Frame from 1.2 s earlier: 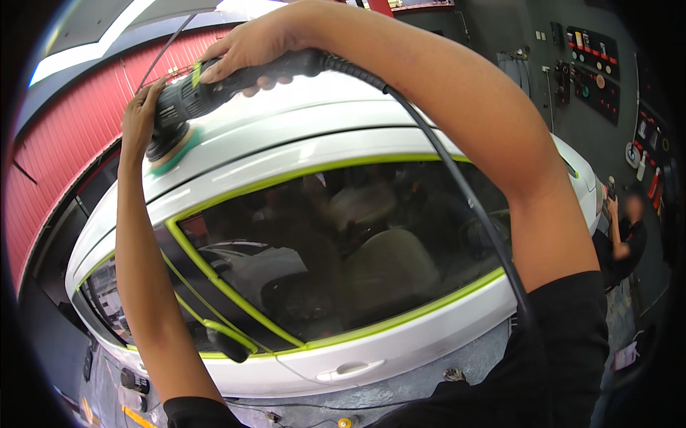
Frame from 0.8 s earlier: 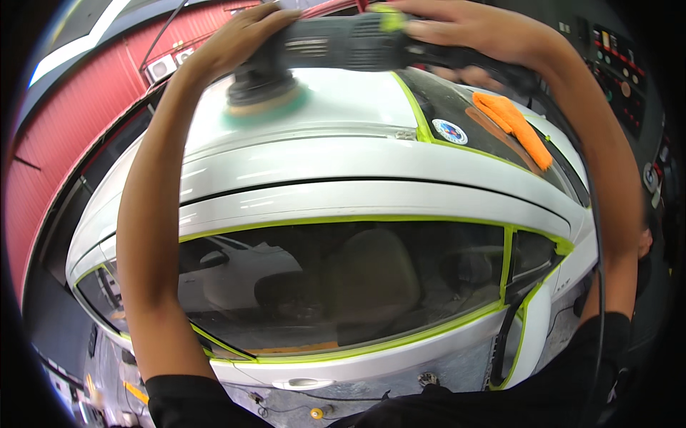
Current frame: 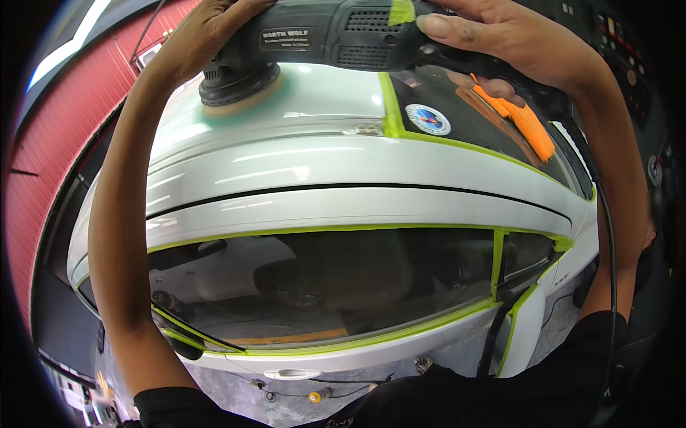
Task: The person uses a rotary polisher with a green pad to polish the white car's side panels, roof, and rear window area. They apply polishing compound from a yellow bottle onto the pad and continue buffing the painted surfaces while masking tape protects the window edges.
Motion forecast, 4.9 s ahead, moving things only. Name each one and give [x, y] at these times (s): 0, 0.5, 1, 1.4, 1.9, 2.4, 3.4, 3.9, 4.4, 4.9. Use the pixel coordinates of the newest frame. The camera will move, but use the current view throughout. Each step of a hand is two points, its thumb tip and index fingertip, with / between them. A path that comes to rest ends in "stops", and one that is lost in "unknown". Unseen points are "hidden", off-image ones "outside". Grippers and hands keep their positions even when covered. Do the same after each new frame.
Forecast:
dark gray corded polisher with green pad: [341, 37] [410, 26] [313, 6] [285, 9] [357, 4] [363, 6] [347, 7] [351, 6] [366, 10] [416, 21]
left hand: outside/[267, 8] [316, 6]/outside [127, 155]/[123, 138] [124, 157]/[123, 142] [119, 162]/[119, 146] [125, 167]/[124, 148] [126, 171]/[124, 153] [122, 170]/[119, 150] [122, 169]/[120, 148] [136, 117]/[134, 93]
right hand: [444, 21]/[399, 9] [469, 28]/[453, 10] outside outside outside outside [353, 0]/[354, 5] outside/[363, 2] [394, 6]/outside [488, 25]/[470, 16]

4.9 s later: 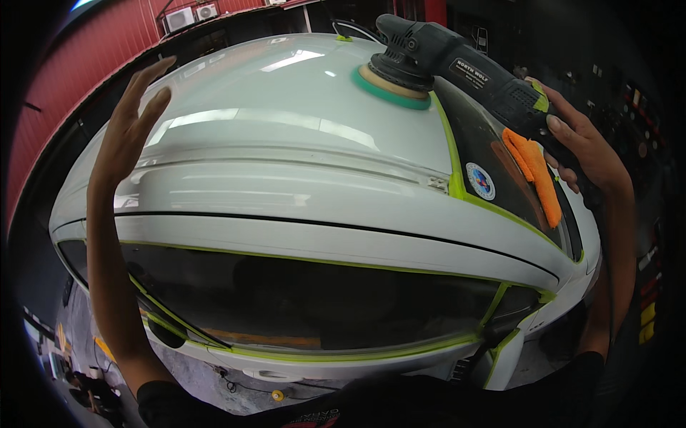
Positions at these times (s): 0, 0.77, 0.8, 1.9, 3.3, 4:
dark gray corded polisher with green pad: [488, 83] [239, 103] [213, 111] [81, 292] [272, 346] [320, 307]
left hand: [167, 92]/[167, 61] [121, 126]/[159, 61] [114, 126]/[143, 69] [60, 269]/[51, 250] [242, 373]/[220, 342] [323, 379]/[314, 314]
right hand: [553, 118]/[533, 93] [393, 105]/[306, 23] [336, 112]/[271, 33] [126, 336]/[98, 300] [323, 408]/[341, 388] [337, 375]/[374, 351]

